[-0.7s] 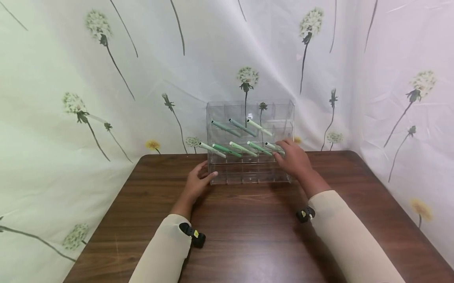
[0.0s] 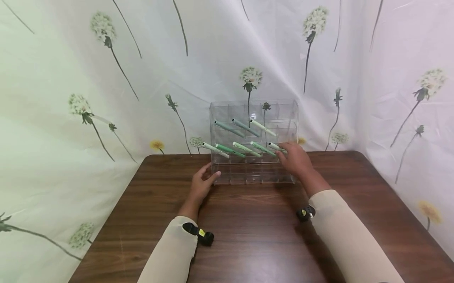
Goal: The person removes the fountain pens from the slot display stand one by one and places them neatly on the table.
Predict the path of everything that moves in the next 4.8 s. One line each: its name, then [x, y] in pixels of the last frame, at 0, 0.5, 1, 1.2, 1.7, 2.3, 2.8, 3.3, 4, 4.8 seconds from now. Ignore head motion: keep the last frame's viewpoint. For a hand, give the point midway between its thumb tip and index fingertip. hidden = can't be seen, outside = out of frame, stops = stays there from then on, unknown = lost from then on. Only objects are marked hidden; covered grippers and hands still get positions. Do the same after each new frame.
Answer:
pale mint fountain pen: [279, 149] [280, 148] [281, 147] [281, 147] [283, 142] [281, 140] [282, 135] [277, 146] [260, 168] [235, 190]
right hand: [267, 149] [267, 150] [269, 149] [268, 146] [272, 142] [270, 139] [272, 135] [271, 137] [253, 153] [227, 178]

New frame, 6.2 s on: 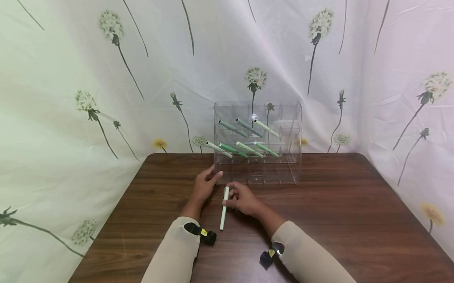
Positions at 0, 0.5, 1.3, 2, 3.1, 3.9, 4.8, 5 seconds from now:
right hand: [215, 193] [215, 196] [215, 194] [220, 194] [242, 181] [255, 153] [257, 148] [256, 149]

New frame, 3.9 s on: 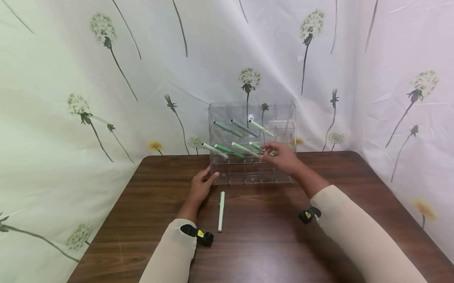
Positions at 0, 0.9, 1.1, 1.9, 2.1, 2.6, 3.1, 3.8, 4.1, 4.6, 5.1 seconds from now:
green fountain pen: [260, 149] [260, 149] [260, 149] [261, 149] [261, 149] [262, 148] [261, 142] [265, 134] [266, 133] [260, 141] [256, 156]
right hand: [251, 154] [252, 149] [251, 149] [249, 150] [249, 149] [250, 147] [250, 141] [254, 134] [255, 132] [251, 140] [244, 142]

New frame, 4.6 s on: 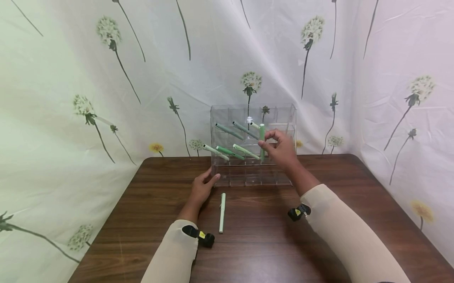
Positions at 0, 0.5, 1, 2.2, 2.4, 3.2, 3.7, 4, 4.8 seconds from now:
green fountain pen: [262, 142] [258, 158] [254, 169] [239, 192] [239, 195] [235, 205] [233, 209] [232, 210] [231, 212]
right hand: [252, 142] [246, 144] [240, 154] [227, 179] [226, 182] [223, 192] [221, 196] stops

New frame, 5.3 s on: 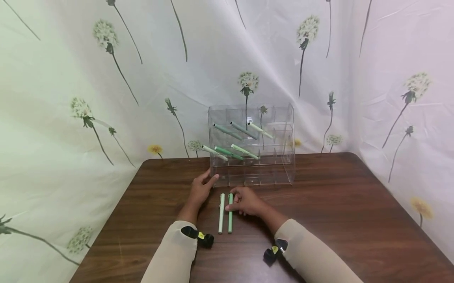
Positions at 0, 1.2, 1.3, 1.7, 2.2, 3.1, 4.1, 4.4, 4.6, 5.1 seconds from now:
right hand: [219, 199] [219, 197] [220, 198] [225, 199] [227, 192] [234, 158] [234, 152] stops

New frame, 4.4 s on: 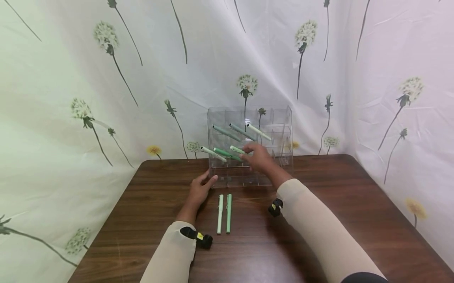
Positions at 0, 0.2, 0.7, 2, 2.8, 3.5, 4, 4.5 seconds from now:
light green fountain pen: [242, 153] [242, 152] [243, 151] [243, 142] [246, 138] [246, 166] [246, 178] [243, 191]
right hand: [231, 153] [231, 151] [231, 152] [231, 142] [234, 139] [233, 155] [233, 161] [231, 176]

